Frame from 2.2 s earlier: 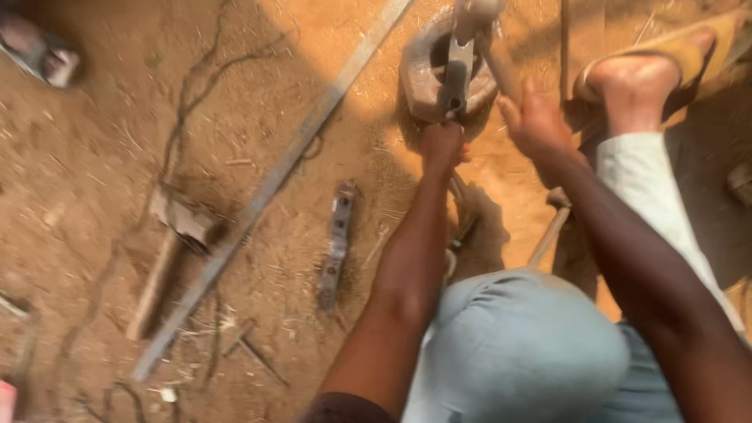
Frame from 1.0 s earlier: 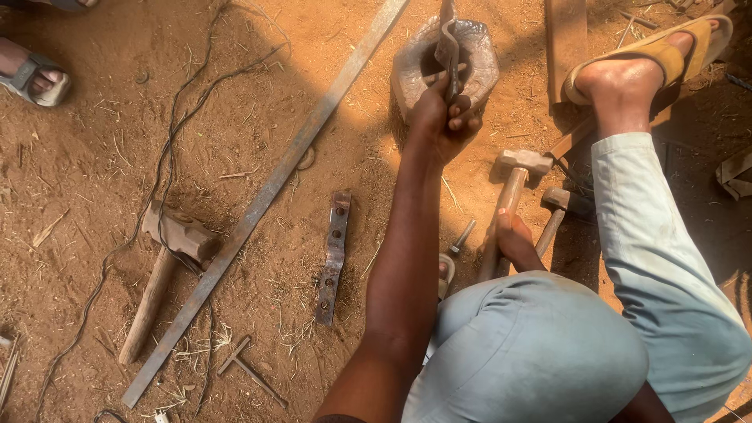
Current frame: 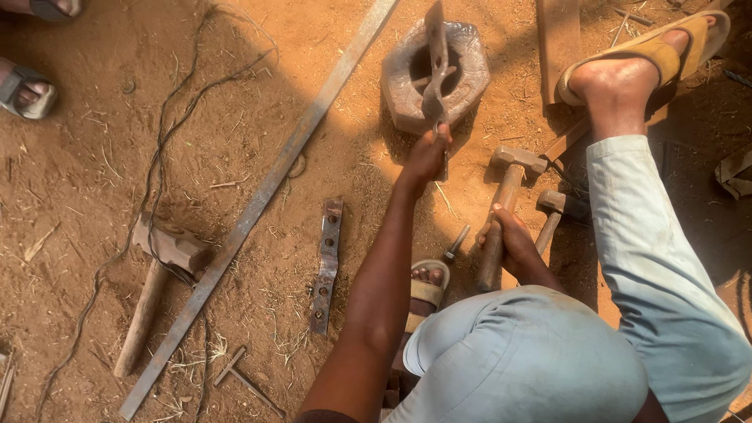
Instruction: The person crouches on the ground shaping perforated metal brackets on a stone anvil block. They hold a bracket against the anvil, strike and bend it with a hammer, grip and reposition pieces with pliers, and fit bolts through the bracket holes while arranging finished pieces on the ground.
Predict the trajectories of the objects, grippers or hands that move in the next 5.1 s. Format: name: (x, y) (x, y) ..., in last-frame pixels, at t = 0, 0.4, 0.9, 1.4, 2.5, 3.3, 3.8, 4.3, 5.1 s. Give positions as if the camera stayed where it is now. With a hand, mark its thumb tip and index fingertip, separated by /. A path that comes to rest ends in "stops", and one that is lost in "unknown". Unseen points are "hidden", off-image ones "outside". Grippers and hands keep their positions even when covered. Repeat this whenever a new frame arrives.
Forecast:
wooden-handled hammer: (509, 188) (513, 144) (488, 51) (485, 55) (560, 17) (522, 181) (519, 169) (516, 193) (516, 193)
bent perforated metal bracket: (437, 82) (430, 75) (436, 72) (436, 71) (435, 80) (442, 74) (453, 119) (436, 216) (432, 206)
bent perforated metal bracket: (327, 266) (327, 266) (327, 266) (327, 266) (327, 266) (327, 266) (327, 266) (327, 258) (417, 216)
left hand: (448, 127)/(446, 140) (440, 117)/(439, 140) (444, 114)/(440, 141) (440, 108)/(444, 143) (431, 117)/(443, 141) (430, 111)/(449, 118) (441, 177)/(452, 189) (344, 280)/(308, 268) (415, 243)/(399, 226)
right hand: (497, 208)/(492, 220) (505, 195)/(508, 193) (482, 93)/(498, 91) (481, 108)/(496, 109) (534, 55)/(539, 51) (513, 201)/(513, 211) (505, 179)/(500, 166) (453, 212)/(429, 221) (443, 220)/(414, 216)

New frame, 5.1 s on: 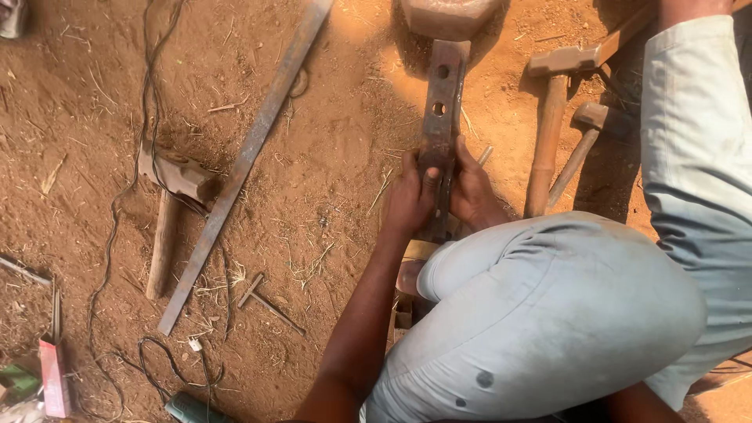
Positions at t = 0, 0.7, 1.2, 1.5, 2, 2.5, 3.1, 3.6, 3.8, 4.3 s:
bent perforated metal bracket: (456, 123) (444, 124) (445, 129) (445, 127) (437, 127) stops
bent perforated metal bracket: (438, 135) (432, 130) (426, 140) (428, 135) (414, 135) stops
left hand: (435, 166)/(417, 148) (435, 162)/(426, 150) (429, 163)/(426, 148) (435, 157)/(430, 143) (426, 160)/(413, 137) (430, 162)/(410, 138) (427, 160)/(415, 134) (426, 164)/(412, 138) (428, 165)/(404, 138) (420, 167)/(410, 146)
right hand: (467, 140)/(435, 137) (451, 134)/(440, 117) (452, 136)/(443, 121) (453, 133)/(444, 115) (449, 128)/(435, 112) (449, 125)/(434, 109) (445, 128)/(433, 109) (444, 129)/(431, 110) (444, 130)/(430, 110) (439, 134)/(432, 113)

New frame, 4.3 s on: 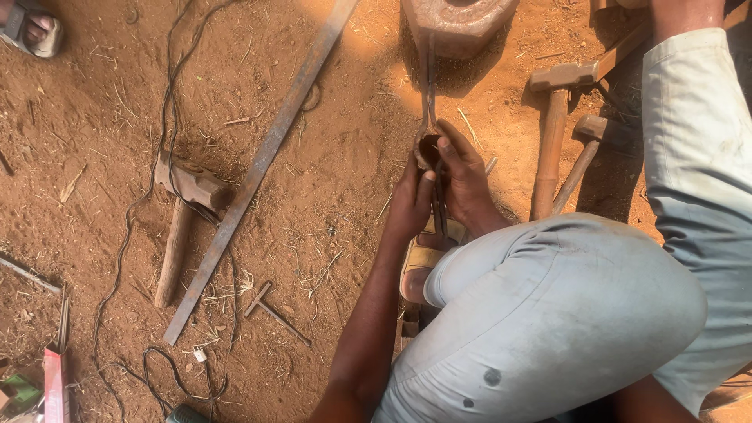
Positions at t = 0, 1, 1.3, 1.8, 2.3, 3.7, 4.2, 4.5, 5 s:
wooden-handled hammer: (556, 118) (556, 118) (551, 110) outside outside (516, 122) (524, 125) (532, 117) outside
bent perforated metal bracket: (439, 133) (458, 14) (458, 15) (457, 8) (454, 2) (413, 145) (400, 105) stops
bent perforated metal bracket: (419, 141) (343, 165) (343, 165) (343, 165) (343, 165) (343, 161) (447, 26) (464, 18) (461, 22)
left hand: (427, 173)/(418, 154) (456, 75)/(457, 78) (454, 69)/(458, 84) (449, 59)/(458, 82) (449, 44)/(453, 75) (367, 191)/(359, 191) (444, 71)/(452, 74) (453, 52)/(466, 69) (449, 49)/(463, 72)
right hand: (446, 141)/(439, 123) outside outside outside (520, 36)/(537, 37) (445, 107)/(440, 111) outside outside outside

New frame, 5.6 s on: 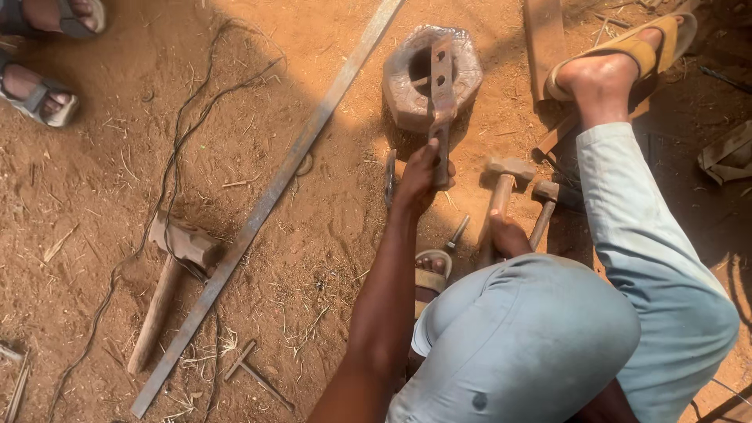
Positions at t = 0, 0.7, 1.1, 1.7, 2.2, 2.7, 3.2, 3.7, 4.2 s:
bent perforated metal bracket: (390, 182) (391, 204) (387, 218) (413, 210) (404, 211) (402, 215) (442, 215) (472, 221) (551, 240)
bent perforated metal bracket: (443, 112) (459, 193) (452, 201) (434, 203) (423, 205) (420, 207) (452, 210) (489, 219) (566, 250)
left hand: (436, 138)/(448, 152) (410, 233)/(393, 230) (389, 232)/(391, 224) (428, 227)/(417, 231) (428, 233)/(408, 234) (431, 245)/(409, 236) (445, 266)/(422, 250) (388, 298)/(377, 282) (415, 255)/(414, 240)
right hand: (572, 56)/(587, 45) (465, 198)/(453, 194) (455, 211)/(445, 201) (434, 211)/(423, 195) (423, 212)/(411, 197) (422, 214)/(406, 202) (436, 224)/(431, 210) (491, 186)/(489, 190) (573, 222)/(576, 220)

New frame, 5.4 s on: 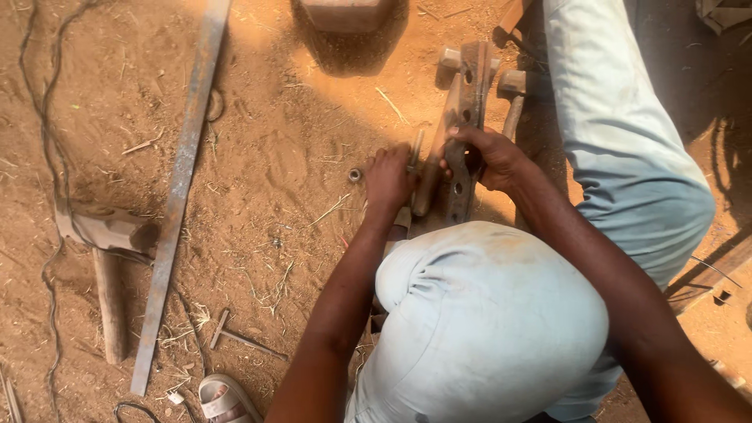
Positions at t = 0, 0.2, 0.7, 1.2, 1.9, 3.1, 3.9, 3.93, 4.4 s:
bent perforated metal bracket: (462, 139) (463, 136) (452, 140) (430, 140) (419, 143) (372, 310) (456, 296) stops
bent perforated metal bracket: (477, 135) (478, 133) (465, 135) (444, 135) (428, 136) (357, 298) (448, 280) stops
steel bolt: (416, 150) (412, 144) (429, 140) (446, 136) (454, 134) (288, 317) (362, 310) stops
small steel nut: (355, 175) (355, 175) (355, 175) (355, 175) hidden outside (328, 359) (329, 359) (326, 384)
left hand: (415, 170)/(409, 159) (405, 153)/(407, 147) (404, 146)/(419, 139) (429, 156)/(401, 135) (370, 174)/(363, 158) (207, 380)/(200, 333) (343, 322)/(334, 295) (342, 321)/(335, 295) (349, 352)/(318, 294)
right hand: (453, 132)/(450, 140) (455, 136)/(449, 140) (444, 157)/(434, 152) (429, 176)/(425, 169) (420, 170)/(441, 158) (357, 356)/(348, 315) (426, 348)/(411, 307) (427, 350)/(409, 308) (429, 357)/(405, 312)

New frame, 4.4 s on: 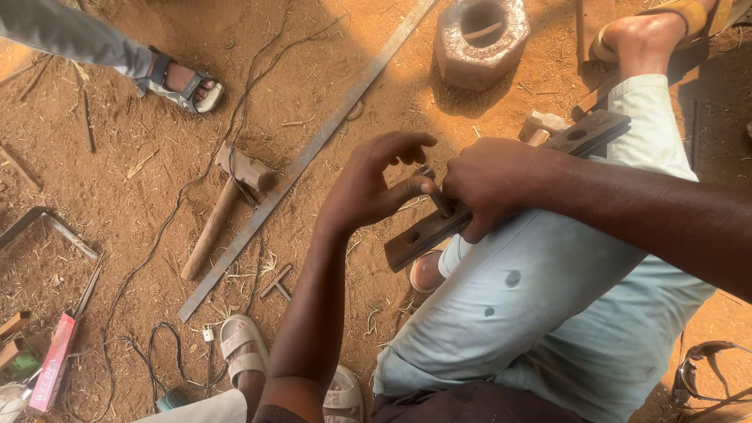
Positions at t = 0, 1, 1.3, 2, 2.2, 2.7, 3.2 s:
bent perforated metal bracket: (508, 197) (509, 195) (506, 194) (509, 189) (507, 188) (508, 188) (510, 178)
bent perforated metal bracket: (505, 183) (507, 182) (503, 180) (507, 175) (504, 174) (504, 175) (507, 166)
steel bolt: (437, 196) (437, 192) (435, 185) (444, 183) (443, 184) (445, 185) (443, 175)
left hand: (431, 192)/(429, 141) (434, 178)/(433, 154) (433, 191)/(432, 130) (418, 171)/(412, 117) (423, 175)/(416, 118) (430, 188)/(419, 118) (374, 167)/(376, 125)
right hand: (476, 238)/(465, 212) (476, 231)/(475, 214) (474, 227)/(474, 212) (479, 219)/(479, 200) (478, 219)/(478, 200) (480, 220)/(472, 204) (475, 212)/(471, 189)

